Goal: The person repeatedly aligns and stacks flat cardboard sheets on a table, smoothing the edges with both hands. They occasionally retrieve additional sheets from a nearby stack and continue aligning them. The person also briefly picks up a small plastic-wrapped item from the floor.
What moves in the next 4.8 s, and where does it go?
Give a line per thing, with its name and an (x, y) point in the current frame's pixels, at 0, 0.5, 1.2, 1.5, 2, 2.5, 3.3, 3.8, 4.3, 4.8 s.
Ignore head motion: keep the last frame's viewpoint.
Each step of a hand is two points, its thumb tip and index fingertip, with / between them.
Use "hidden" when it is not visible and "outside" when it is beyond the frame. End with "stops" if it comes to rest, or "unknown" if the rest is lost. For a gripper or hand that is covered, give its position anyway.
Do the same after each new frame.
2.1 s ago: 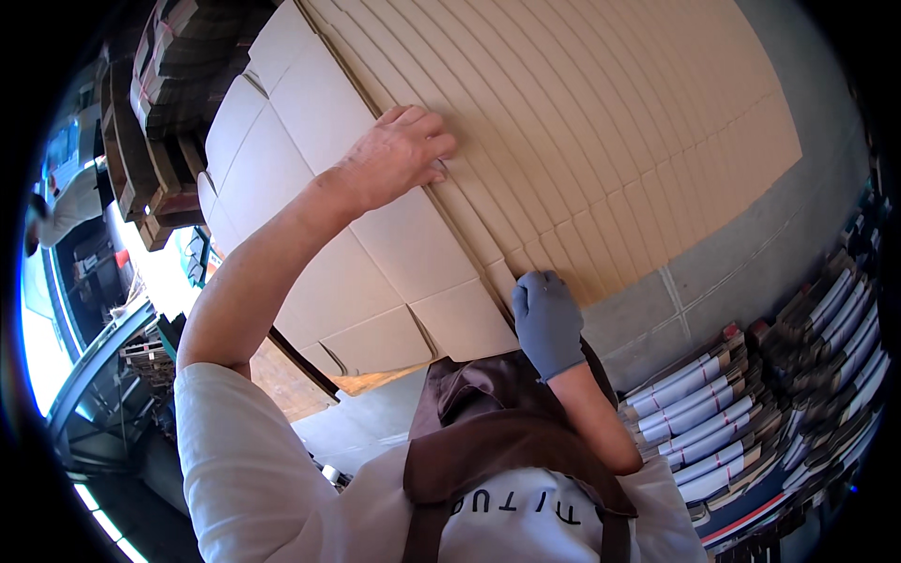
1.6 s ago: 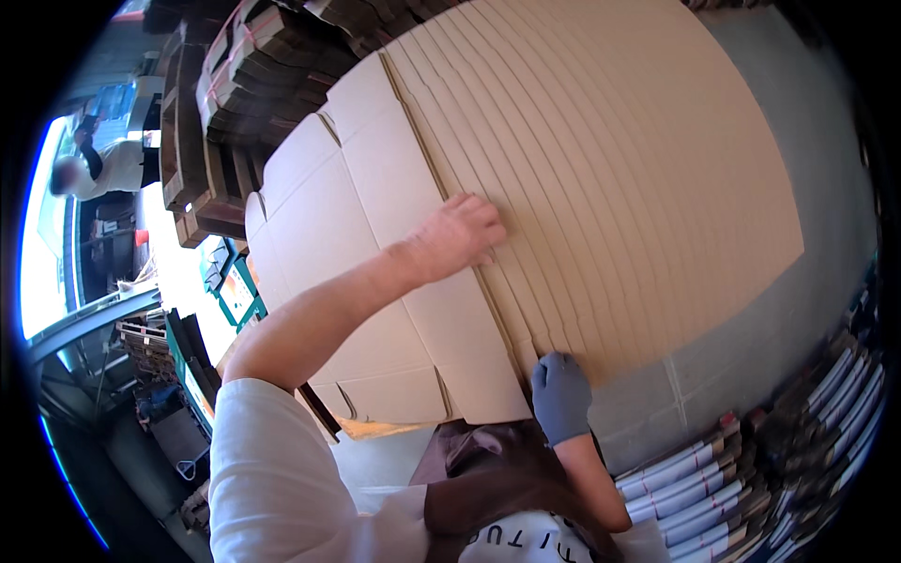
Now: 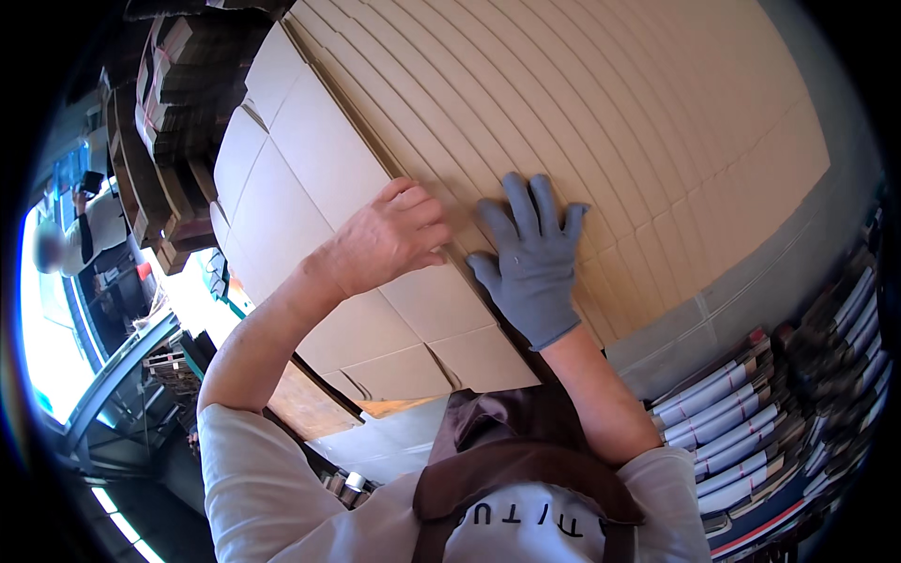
fanned stack of flat cardboard sheets: (486, 176) (459, 147) (473, 194) (477, 198) (482, 202) (459, 168) (437, 132) (439, 130) (443, 130) (436, 139)
left hand: (433, 263)/(436, 241) (423, 270)/(422, 252) (427, 222)/(444, 186) (425, 218)/(443, 183) (425, 216)/(435, 186) (432, 220)/(444, 187) (416, 179)/(402, 142) (416, 180)/(400, 142) (415, 182)/(398, 142) (406, 187)/(390, 148)
right hand: (481, 257)/(488, 210) (484, 259)/(492, 213) (539, 357)/(551, 351) (535, 355)/(547, 357) (539, 347)/(550, 349) (541, 345)/(553, 339) (487, 289)/(484, 252) stops

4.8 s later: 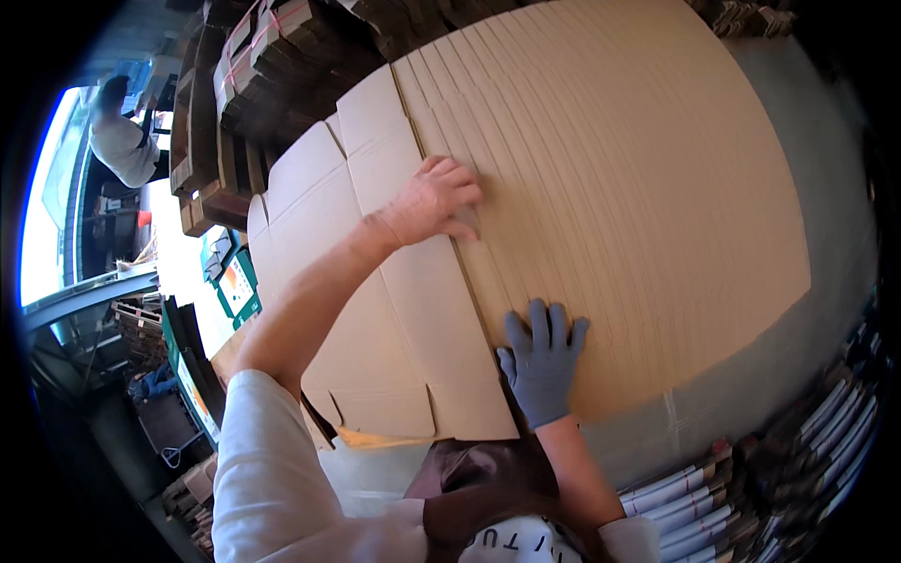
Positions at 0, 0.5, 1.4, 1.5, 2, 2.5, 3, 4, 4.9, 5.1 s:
fanned stack of flat cardboard sheets: (507, 211) (507, 242) (503, 241) (507, 241) (502, 248) (501, 249) (507, 227) (504, 247) (488, 235) (486, 215)
left hand: (470, 243)/(469, 206) (454, 303)/(456, 272) (455, 271)/(460, 255) (454, 272)/(459, 257) (453, 276)/(450, 260) (465, 267)/(460, 252) (467, 265)/(467, 253) (468, 255)/(462, 243) (483, 266)/(482, 248) (501, 259)/(506, 234)
right hand: (503, 348)/(513, 314) (499, 349)/(513, 313) (512, 366)/(526, 339) (518, 380)/(528, 361) (505, 392)/(514, 393) (510, 387)/(520, 393) (515, 386)/(523, 391) (517, 380)/(526, 386) (505, 327)/(506, 294) (521, 319)/(520, 287)

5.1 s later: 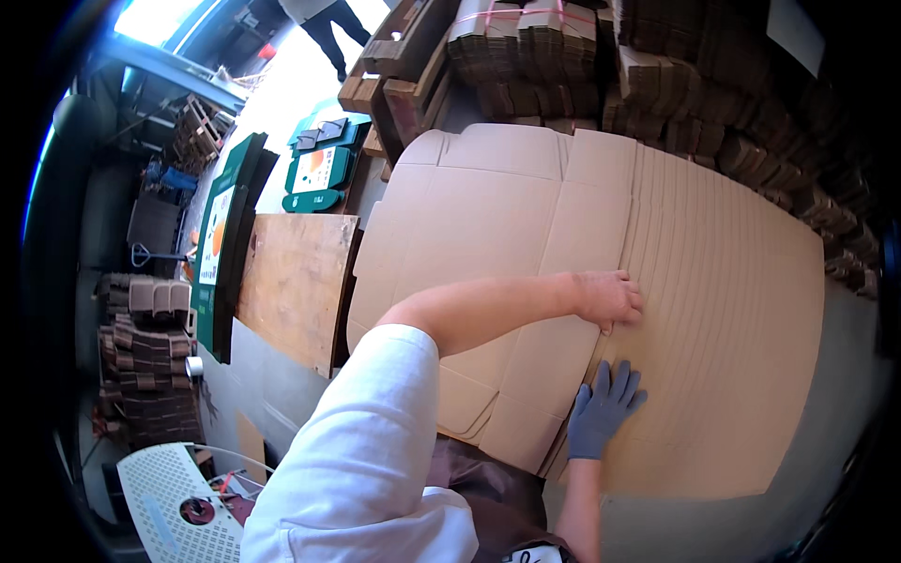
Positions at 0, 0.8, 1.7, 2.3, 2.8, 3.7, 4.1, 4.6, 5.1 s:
left hand: (606, 337)/(622, 323) (613, 310)/(624, 261) (605, 305)/(615, 254) (601, 309)/(612, 254) (573, 336)/(597, 277) (468, 514)/(467, 509) (409, 496)/(408, 494) (392, 440)/(394, 441) (455, 324)/(446, 327)
right hand: (585, 388)/(605, 366) (577, 391)/(600, 369) (578, 388)/(600, 365) (568, 387)/(599, 361) (589, 405)/(621, 386) outside outside/(466, 561) (437, 498)/(439, 499) (421, 453)/(424, 450)

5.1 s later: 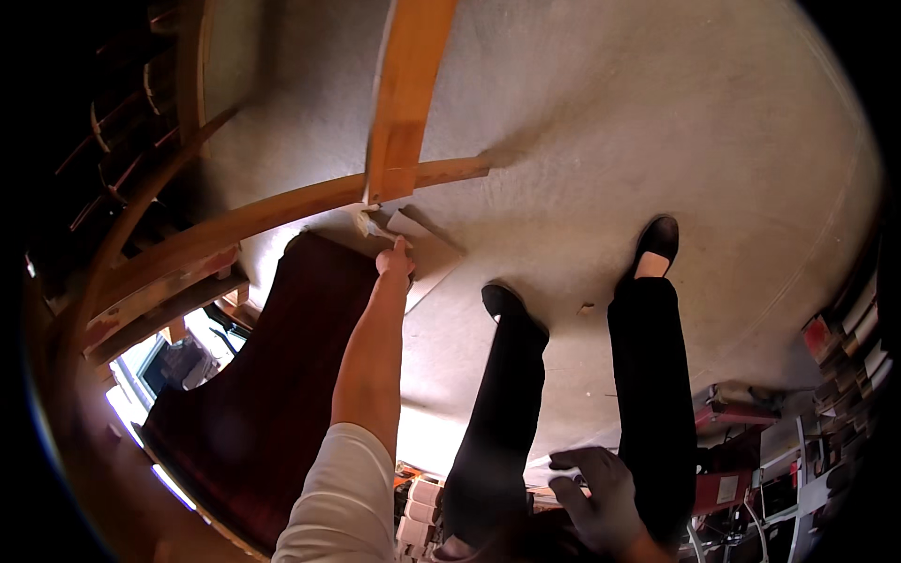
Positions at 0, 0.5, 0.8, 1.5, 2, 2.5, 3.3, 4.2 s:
glue brush with wooden handle: (380, 231) (380, 268) (420, 303) hidden hidden hidden hidden hidden
small notched cardboard scrap: (374, 221) (355, 253) (436, 261) (708, 376) (628, 169) (381, 50) (385, 9) hidden
left hand: (400, 232)/(406, 246) (392, 268)/(399, 266) (444, 329)/(446, 319) (617, 395)/(623, 367) (554, 200)/(550, 196) (360, 88)/(352, 89) outside unknown
right hand: (556, 478)/(558, 458) (561, 477)/(564, 459) (541, 433)/(546, 411) (655, 514)/(625, 514) (787, 513)/(748, 526) (789, 281)/(744, 292) (790, 196)/(743, 226) unknown

